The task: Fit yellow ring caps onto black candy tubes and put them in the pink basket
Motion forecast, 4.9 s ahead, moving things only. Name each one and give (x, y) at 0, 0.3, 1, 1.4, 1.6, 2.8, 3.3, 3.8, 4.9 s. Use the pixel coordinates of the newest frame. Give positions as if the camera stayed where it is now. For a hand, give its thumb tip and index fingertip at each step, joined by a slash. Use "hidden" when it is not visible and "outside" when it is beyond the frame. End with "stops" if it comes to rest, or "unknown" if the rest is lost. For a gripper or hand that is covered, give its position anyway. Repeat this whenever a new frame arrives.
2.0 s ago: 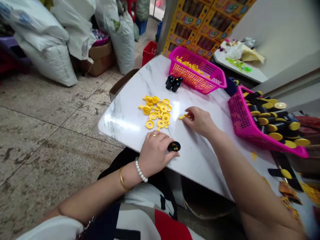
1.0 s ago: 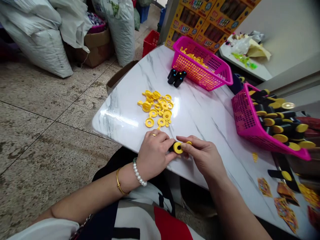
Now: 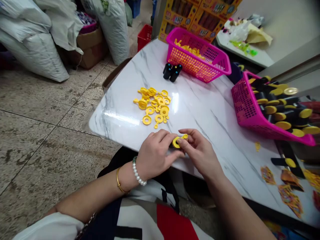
black candy tube: (173, 143) (173, 142) (174, 142) (171, 145) (173, 142) (172, 144) (269, 108) (275, 80) hidden
yellow ring cap: (178, 142) (177, 141) (178, 140) (177, 144) (178, 140) (177, 143) (286, 107) (283, 77) hidden
left hand: (184, 151)/(179, 137) (182, 147)/(181, 137) (181, 149)/(180, 137) (179, 150)/(176, 141) (183, 150)/(175, 139) (176, 148)/(175, 141) unknown
right hand: (178, 137)/(178, 133) (179, 137)/(183, 140) (178, 139)/(180, 140) (174, 138)/(179, 138) (171, 138)/(178, 138) (179, 151)/(180, 137) (275, 109)/(277, 101) (272, 75)/(277, 74) (165, 125)/(161, 119)

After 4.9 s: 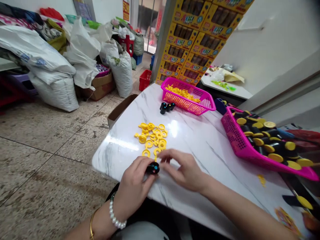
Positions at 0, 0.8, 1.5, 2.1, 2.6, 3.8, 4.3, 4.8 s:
black candy tube: (153, 168) (157, 175) (172, 179) (169, 180) (170, 181) (169, 178) (169, 180) (251, 136)
yellow ring cap: hidden (173, 164) (185, 171) (173, 179) (174, 182) (173, 178) (173, 179) (257, 134)
left hand: (154, 171)/(157, 162) (160, 180)/(160, 167) (172, 185)/(173, 176) (173, 186)/(170, 178) (174, 185)/(169, 180) (177, 187)/(173, 174) (176, 184)/(170, 180) (143, 153)/(146, 140)
right hand: (162, 164)/(158, 158) (176, 168)/(170, 167) (184, 170)/(179, 158) (173, 173)/(176, 176) (176, 176)/(179, 178) (182, 172)/(176, 173) (173, 176)/(173, 168) (252, 136)/(254, 132)

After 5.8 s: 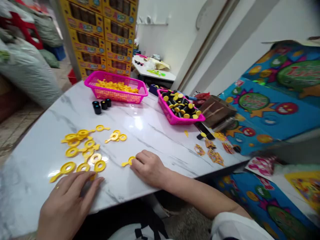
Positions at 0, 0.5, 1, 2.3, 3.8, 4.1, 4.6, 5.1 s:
yellow ring cap: (130, 161) (149, 157) (189, 155) hidden hidden hidden hidden hidden
black candy tube: (98, 109) (98, 109) (98, 109) (98, 109) (138, 151) (133, 150) (129, 155) (129, 155)
yellow ring cap: hidden hidden hidden hidden hidden hidden (108, 166) (135, 185)
black candy tube: (108, 103) (108, 103) (108, 103) (108, 103) (149, 143) (148, 148) stops
black candy tube: (95, 105) (95, 105) (95, 105) (95, 105) hidden (134, 144) (131, 146) (131, 146)
black candy tube: (104, 105) (104, 105) (104, 105) (104, 105) (142, 143) (141, 145) stops
left hand: (98, 184)/(100, 173) (103, 191)/(100, 195) (104, 189)/(101, 185) (114, 170)/(117, 155) (142, 152)/(139, 142) (144, 160)/(134, 131) (91, 174)/(97, 164) (131, 164)/(120, 152)
right hand: (134, 162)/(137, 165) (150, 161)/(144, 153) (180, 151)/(179, 145) (156, 152)/(154, 145) (143, 145)/(138, 137) (143, 152)/(140, 137) (117, 184)/(110, 174) (139, 187)/(134, 188)

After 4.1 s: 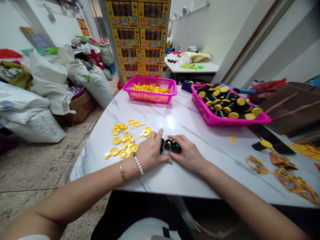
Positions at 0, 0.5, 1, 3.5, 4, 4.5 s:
black candy tube: (161, 148) (156, 151) (156, 151) hidden (151, 181) (242, 93)
yellow ring cap: hidden (139, 157) (161, 181) hidden (155, 183) (245, 88)
left hand: (171, 160)/(162, 130) (127, 161)/(131, 154) (158, 160)/(149, 147) unknown
right hand: (171, 152)/(168, 136) (145, 175)/(140, 164) (165, 184)/(160, 184) unknown

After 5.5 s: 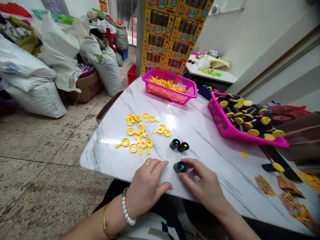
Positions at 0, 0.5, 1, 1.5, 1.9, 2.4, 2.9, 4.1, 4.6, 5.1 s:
black candy tube: (180, 167) (139, 170) (155, 170) (154, 170) (154, 171) (150, 170) (152, 170) (212, 153) (210, 151) hidden
yellow ring cap: (149, 144) (152, 149) (159, 181) (157, 169) (156, 170) (154, 166) (155, 168) (216, 150) (214, 149) hidden
yellow ring cap: hidden hidden hidden hidden hidden hidden hidden (153, 153) (159, 158) (162, 164)
left hand: (168, 182)/(169, 164) (141, 173)/(140, 163) (157, 174)/(155, 165) (156, 174)/(154, 168) (157, 174)/(154, 168) (156, 171)/(155, 171) (159, 177)/(156, 166) (152, 156)/(151, 156) (157, 162)/(157, 160) (160, 167)/(163, 166)
right hand: (183, 171)/(181, 162) (151, 172)/(148, 152) (160, 179)/(161, 181) (155, 161)/(160, 164) (153, 161)/(160, 164) (153, 161)/(159, 164) (156, 160)/(159, 162) (210, 151)/(215, 150) (220, 136)/(219, 137) unknown

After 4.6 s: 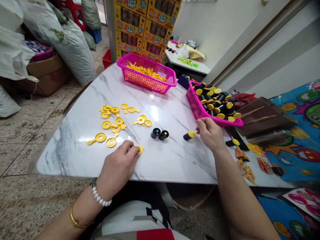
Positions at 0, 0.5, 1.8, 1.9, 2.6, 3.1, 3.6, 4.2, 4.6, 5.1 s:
black candy tube: (155, 133) (155, 133) (140, 156) (139, 156) (139, 156) (140, 162) (140, 161) (141, 161) (140, 162) (173, 155)
yellow ring cap: (139, 149) (142, 155) (172, 157) (165, 162) (152, 167) (144, 165) (144, 160) (143, 159) (144, 160) (178, 154)
left hand: (138, 153)/(138, 151) (140, 158)/(143, 156) (141, 161)/(142, 153) (140, 163)/(140, 154) (141, 161)/(140, 154) (143, 165)/(146, 157) (145, 167)/(146, 156) (149, 167)/(146, 157) (147, 165)/(144, 159) (146, 170)/(145, 152)

